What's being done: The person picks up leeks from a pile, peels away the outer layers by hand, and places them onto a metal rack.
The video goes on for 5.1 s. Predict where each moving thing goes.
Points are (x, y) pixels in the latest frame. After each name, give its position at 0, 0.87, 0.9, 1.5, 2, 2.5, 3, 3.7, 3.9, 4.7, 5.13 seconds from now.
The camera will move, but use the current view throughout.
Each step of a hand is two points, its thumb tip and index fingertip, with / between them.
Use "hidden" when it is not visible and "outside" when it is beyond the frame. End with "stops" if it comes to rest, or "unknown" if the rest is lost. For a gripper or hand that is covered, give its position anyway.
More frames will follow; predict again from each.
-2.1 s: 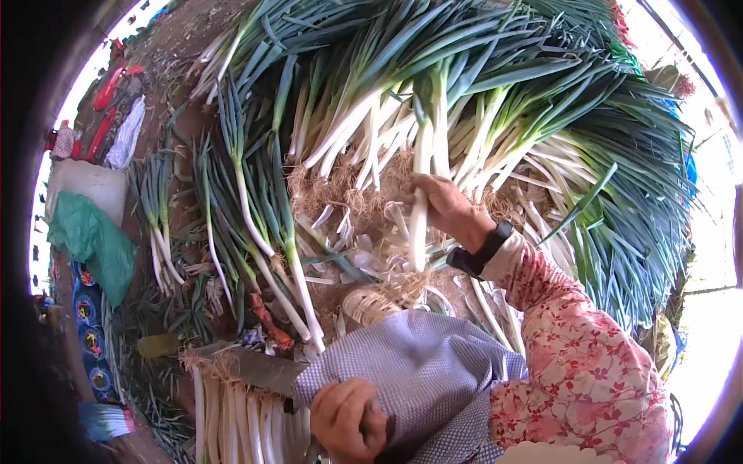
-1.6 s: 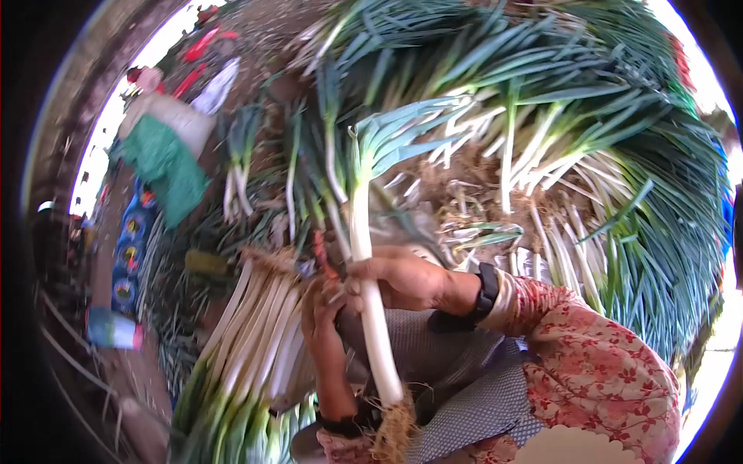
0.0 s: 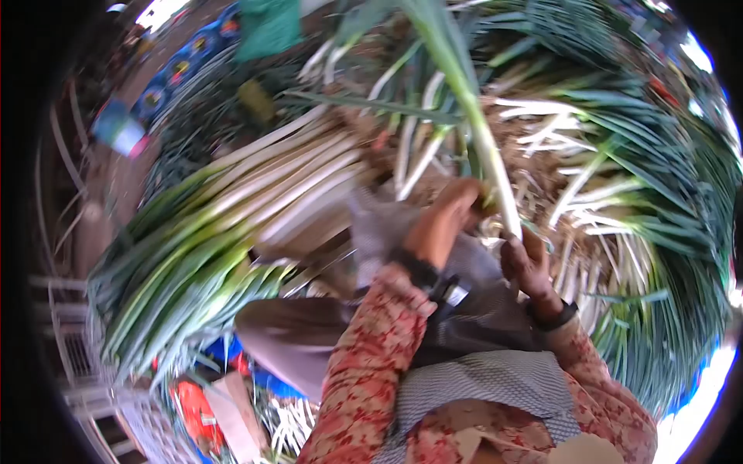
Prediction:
thick leek with white stalk: (478, 128) (436, 145) (436, 147) (424, 156) (431, 151) (415, 153) (426, 159) (434, 163) (436, 166) (425, 164) (421, 163)
left hand: (488, 183)/(492, 184) (448, 144)/(452, 144) (449, 144)/(452, 144) (444, 148)/(438, 149) (454, 152)/(452, 146) (437, 149)/(426, 141) (448, 159)/(445, 147) (446, 163)/(439, 148) (448, 168)/(442, 150) (435, 160)/(432, 149) (434, 161)/(433, 150)
right hand: (513, 236)/(502, 236) (500, 231)/(513, 213) (500, 226)/(514, 203) (488, 207)/(493, 198) (501, 197)/(497, 200) (590, 255)/(589, 258) (522, 199)/(493, 204) (507, 226)/(506, 226) (554, 258)/(554, 262) (556, 233)/(556, 221) (557, 233)/(556, 224)

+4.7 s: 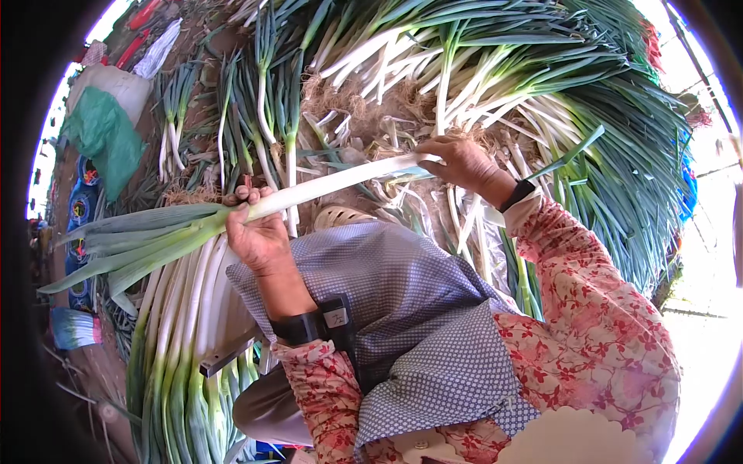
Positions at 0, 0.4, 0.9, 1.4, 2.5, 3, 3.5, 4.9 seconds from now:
thick leek with white stalk: (241, 213) (239, 215) (239, 213) (268, 153) (79, 251) (169, 336) (165, 347) (166, 350)
left hand: (244, 205)/(235, 197) (244, 206)/(238, 196) (244, 206)/(238, 194) (262, 157)/(251, 140) (84, 311)/(67, 307) (154, 373)/(152, 374) (152, 375)/(154, 377) (145, 368)/(146, 369)
right hand: (425, 163)/(418, 152) (427, 162)/(420, 154) (493, 144)/(495, 139) (346, 212)/(342, 155) (111, 280)/(85, 265) (161, 327)/(147, 339) (161, 336)/(149, 339) (191, 224)/(189, 223)

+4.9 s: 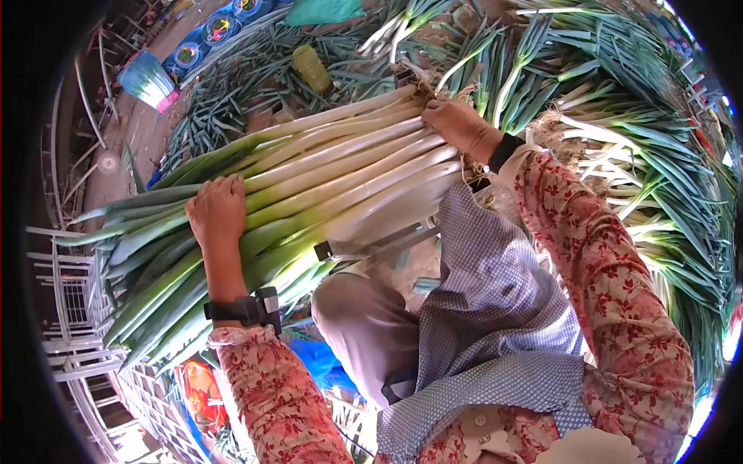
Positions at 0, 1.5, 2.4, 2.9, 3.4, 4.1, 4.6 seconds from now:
left hand: (238, 179)/(232, 179) (243, 186)/(236, 186) (245, 186)/(237, 184) (244, 189)/(235, 191) (372, 174)/(360, 172) (439, 169)/(426, 167) (444, 168)/(432, 165)
right hand: (435, 123)/(432, 120) (409, 157)/(400, 140) (478, 192)/(473, 176) (569, 319)/(569, 321) (592, 263)/(594, 262) (632, 214)/(637, 226) (634, 235)/(639, 239)

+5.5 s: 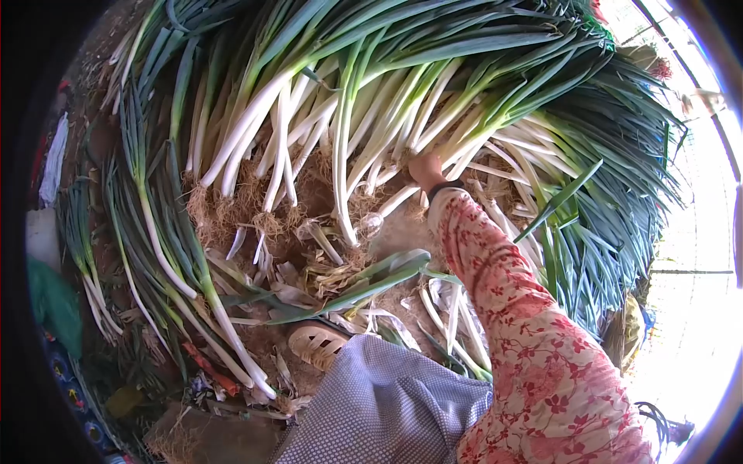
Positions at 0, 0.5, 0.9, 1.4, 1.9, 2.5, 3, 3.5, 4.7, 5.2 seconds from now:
leek with curved white stalk: (462, 142) (449, 148) (458, 193) (472, 348) hidden outside outside outside outside outside
right hand: (408, 165)/(414, 167) (401, 198)/(394, 204) unknown

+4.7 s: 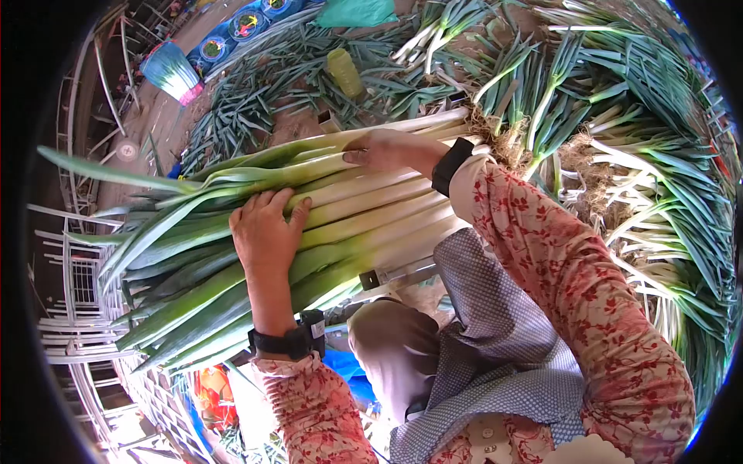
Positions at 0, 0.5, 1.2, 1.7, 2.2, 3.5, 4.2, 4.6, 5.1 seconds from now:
leek with curved white stalk: (300, 174) (308, 155) (314, 176) (317, 177) (294, 179) (294, 179) (294, 179) (310, 175) (347, 172)
left hand: (305, 202)/(286, 193) (306, 203)/(285, 193) (282, 182)/(269, 167) (291, 185)/(279, 176) (281, 180)/(271, 178) (148, 243)/(144, 247) (254, 190)/(243, 181) (250, 190)/(238, 181) (217, 190)/(198, 174)
right hand: (343, 157)/(347, 152) (332, 156)/(356, 148) (346, 175)/(350, 167) (437, 153)/(431, 141) (441, 155)/(435, 141) (440, 154)/(432, 140) (443, 155)/(436, 139) (438, 152)/(432, 136) (468, 191)/(462, 174)

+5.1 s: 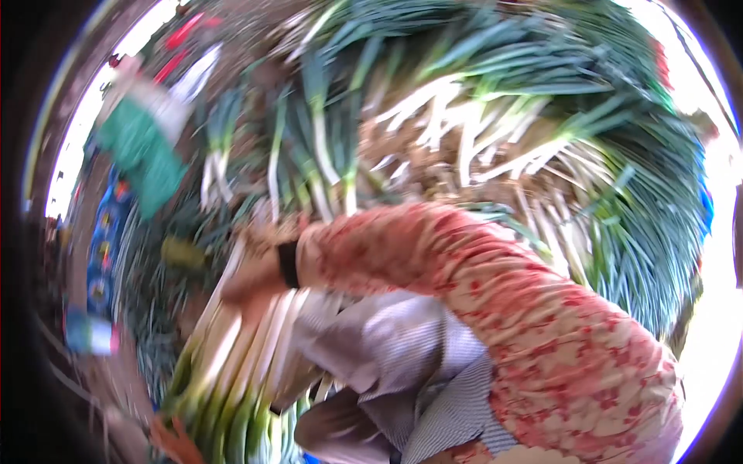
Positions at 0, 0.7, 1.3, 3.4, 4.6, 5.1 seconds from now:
leek with curved white stalk: (212, 354) (502, 18) (580, 150) stops
long leek with dark leaves: (555, 146) (555, 146) (555, 146) (490, 151) (178, 370) (198, 379)
left hand: (170, 418)/(156, 417) (284, 360)/(272, 348) (315, 289)/(302, 284) (202, 409)/(192, 407) (199, 405)/(186, 405) (178, 397)/(162, 397)
right hand: (254, 321)/(247, 309) (555, 132)/(553, 125) (498, 170)/(500, 168) (488, 141)/(483, 135) (194, 362)/(180, 365) (213, 363)/(201, 363)

